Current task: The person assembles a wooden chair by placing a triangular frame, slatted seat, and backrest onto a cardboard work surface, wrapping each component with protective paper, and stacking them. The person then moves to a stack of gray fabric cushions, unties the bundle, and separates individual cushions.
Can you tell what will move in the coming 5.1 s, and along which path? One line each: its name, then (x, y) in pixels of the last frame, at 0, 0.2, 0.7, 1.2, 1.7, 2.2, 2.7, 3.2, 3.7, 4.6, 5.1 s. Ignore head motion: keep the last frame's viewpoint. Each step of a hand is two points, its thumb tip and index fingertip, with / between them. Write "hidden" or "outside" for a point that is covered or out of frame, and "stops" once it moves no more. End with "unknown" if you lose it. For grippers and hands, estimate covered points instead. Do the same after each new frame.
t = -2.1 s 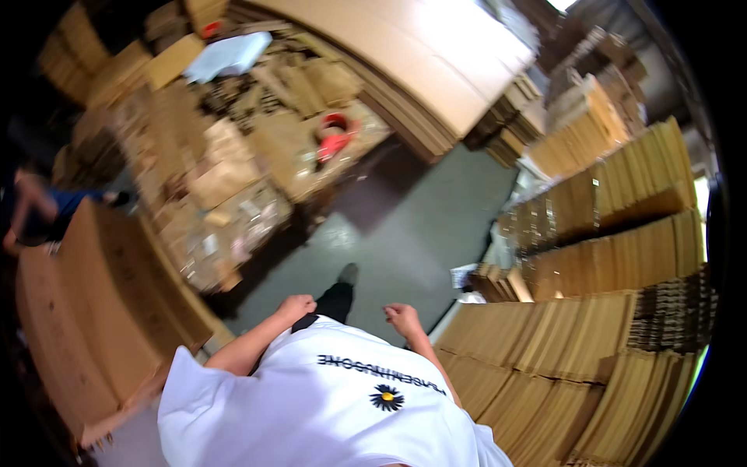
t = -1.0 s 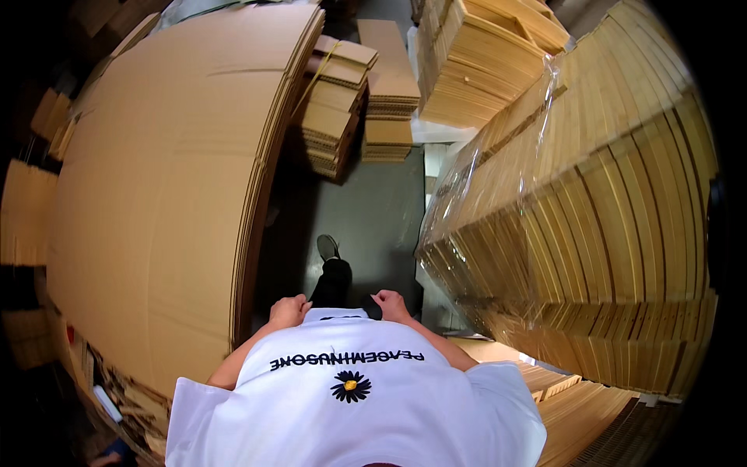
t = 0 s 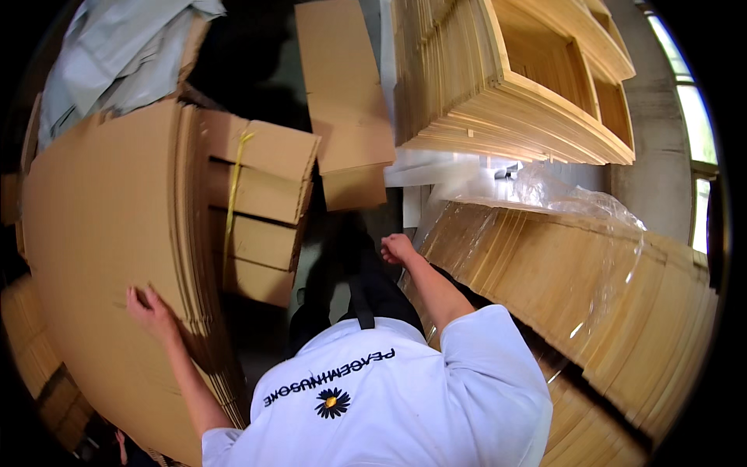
stack of long cardboard sheets: (344, 93) (344, 93) (341, 110) (349, 94) (340, 87) (346, 109) (354, 120) (350, 43) stops
large pale gray wrapping paper sheet: (117, 41) (117, 41) (117, 41) (117, 41) (117, 41) (117, 41) (117, 41) (117, 41) (117, 41) outside outside
left hand: (145, 285)/(129, 285) (137, 284)/(125, 290) (122, 318)/(109, 315) (130, 310)/(114, 311) (141, 285)/(119, 291) (134, 312)/(106, 317) (127, 313)/(118, 309) (159, 279)/(145, 282) (139, 237)/(121, 238) (146, 254)/(126, 246) (144, 256)/(125, 246)
right hand: (379, 239)/(380, 245) (385, 211)/(384, 217) (390, 166)/(382, 166) (393, 161)/(384, 154) (390, 151)/(381, 147) (395, 185)/(389, 183) (409, 216)/(407, 221) (410, 182)/(418, 188) (158, 70)/(149, 59) (133, 64)/(123, 49) (113, 47)/(122, 40)

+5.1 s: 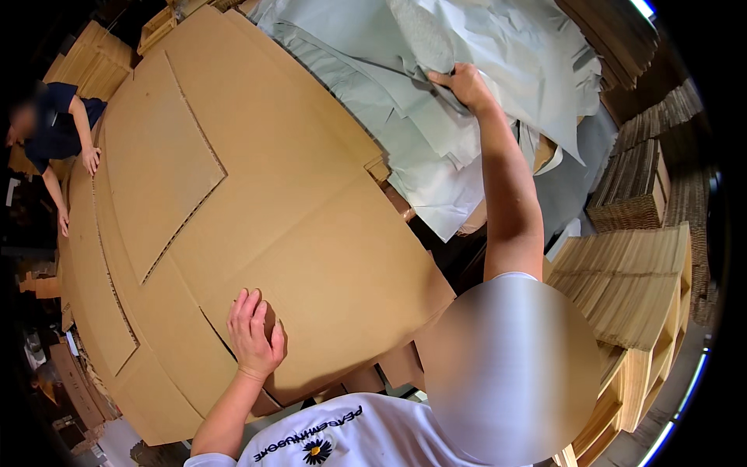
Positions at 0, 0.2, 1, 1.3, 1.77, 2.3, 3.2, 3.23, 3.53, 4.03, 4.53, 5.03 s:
large pale gray wrapping paper sheet: (496, 58) (507, 55) (466, 28) (364, 62) (266, 92) (148, 203) (131, 210) (131, 210) (140, 213) (130, 244) hidden hidden
right hand: (430, 76)/(439, 77) (436, 59)/(440, 65) (373, 19)/(370, 19) (244, 108)/(262, 117) (95, 178)/(116, 152) (163, 329)/(122, 292) (180, 301)/(168, 276) (179, 301)/(168, 277) (179, 302)/(167, 284) (156, 322)/(147, 311) unknown

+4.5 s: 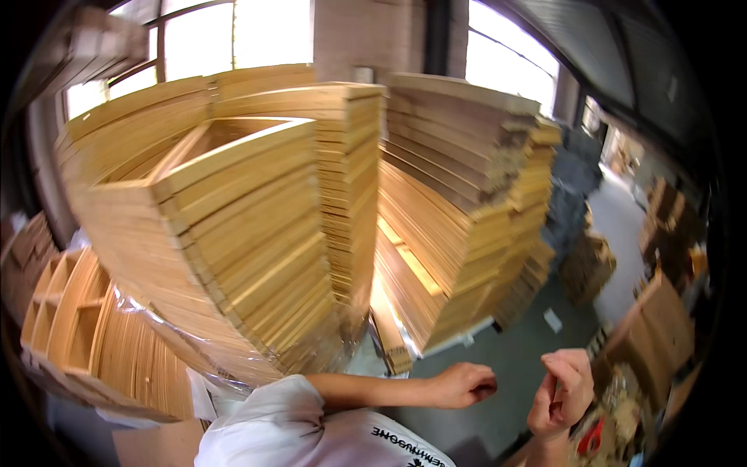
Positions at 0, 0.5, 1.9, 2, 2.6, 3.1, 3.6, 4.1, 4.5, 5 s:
triangular wooden frame: (222, 138) (152, 183) (287, 223) (380, 229) hidden hidden hidden hidden hidden hidden
triangular wooden frame: (152, 152) (152, 152) (515, 144) (647, 236) hidden hidden hidden hidden hidden hidden
left hand: (488, 395)/(490, 393) (307, 335)/(315, 321) (339, 88)/(401, 68) (484, 78)/(533, 80) unknown
right hand: (548, 384)/(550, 365) (154, 170)/(195, 166) (348, 232)/(382, 144) (490, 235)/(554, 143) unknown

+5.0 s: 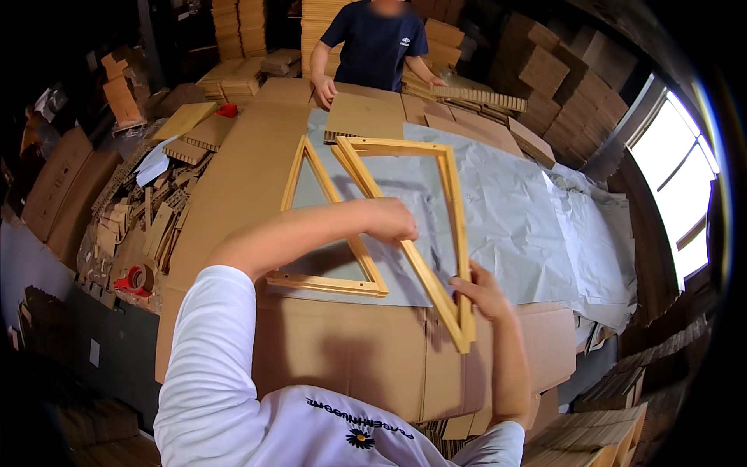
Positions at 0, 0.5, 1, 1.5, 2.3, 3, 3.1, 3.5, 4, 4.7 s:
large pale gray wrapping paper sheet: (455, 222) (455, 222) (455, 222) (455, 222) (458, 229) (452, 223) (458, 205) (338, 155) (324, 202) (312, 197)
triangular wooden frame: (418, 210) (378, 201) (372, 209) (363, 201) (360, 196) (360, 196) (360, 196) hidden hidden hidden
left hand: (395, 244)/(398, 237) (351, 209)/(358, 206) (280, 252)/(267, 255) (273, 256)/(264, 257) (380, 259)/(393, 244) (414, 259)/(422, 250) (406, 248)/(414, 236) (271, 227)/(275, 220) (231, 266)/(225, 247) (212, 276)/(201, 264)
right hand: (459, 276)/(455, 259) (403, 241)/(400, 244) (395, 253)/(407, 249) (388, 240)/(395, 239) (540, 292)/(535, 299) (578, 203)/(578, 195) (546, 170)/(548, 155) (255, 255)/(261, 253) (260, 284)/(255, 266) (432, 249)/(437, 243)

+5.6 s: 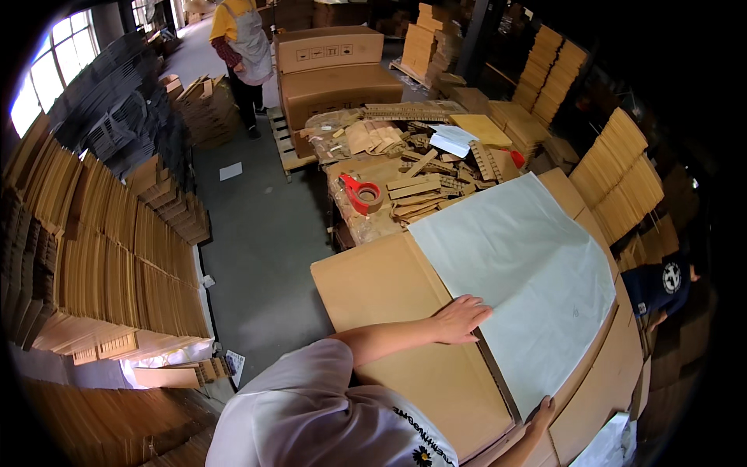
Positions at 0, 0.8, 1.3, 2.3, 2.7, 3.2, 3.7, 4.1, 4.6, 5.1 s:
flat bamboo panel: hidden hidden hidden (683, 338) (683, 338) (683, 338) (683, 338) (578, 320) (562, 324) (566, 335)
left hand: (474, 336)/(491, 310) (475, 316)/(485, 302) (458, 296)/(488, 282) (458, 281)/(460, 283) (468, 276)/(475, 271) (539, 257)/(532, 266) (553, 225)/(549, 251) (527, 269)/(517, 272) (502, 300)/(500, 288) (472, 324)/(493, 303)
right hand: (549, 396)/(546, 393) (534, 389)/(532, 387) (544, 413)/(536, 405) (542, 418)/(535, 411) (564, 408)/(559, 411) (594, 380)/(584, 373) (611, 375)/(598, 356) (580, 375)/(570, 385) (556, 388)/(553, 394) (521, 410)/(538, 407)

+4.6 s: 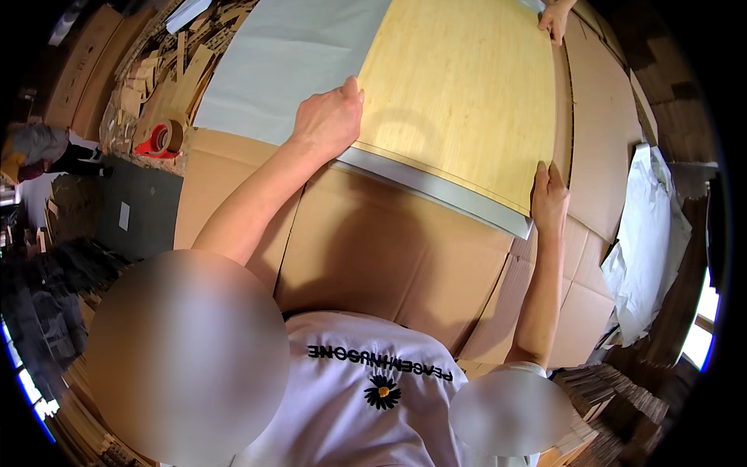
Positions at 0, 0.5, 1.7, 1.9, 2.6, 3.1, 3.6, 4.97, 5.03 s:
large pale gray wrapping paper sheet: (298, 70) (298, 70) (322, 32) (391, 4) (464, 76) (436, 44) (436, 44) hidden hidden
flat bamboo panel: (458, 93) (484, 113) (492, 71) (492, 71) (492, 71) (492, 71) hidden hidden hidden
left hand: (362, 101)/(352, 87) (349, 159)/(353, 113) (211, 80)/(210, 80) (406, 82)/(405, 80) (387, 123)/(376, 90) (274, 250)/(289, 230) (197, 221)/(200, 220) (100, 333)/(101, 337) (101, 334)/(104, 336)
right hand: (542, 164)/(544, 170) (511, 217)/(533, 202) (384, 161)/(409, 108) (475, 128)/(464, 97) (517, 156)/(530, 132) (465, 147)/(466, 129) (229, 132)/(242, 135) (107, 315)/(93, 309) (108, 316)/(94, 310)

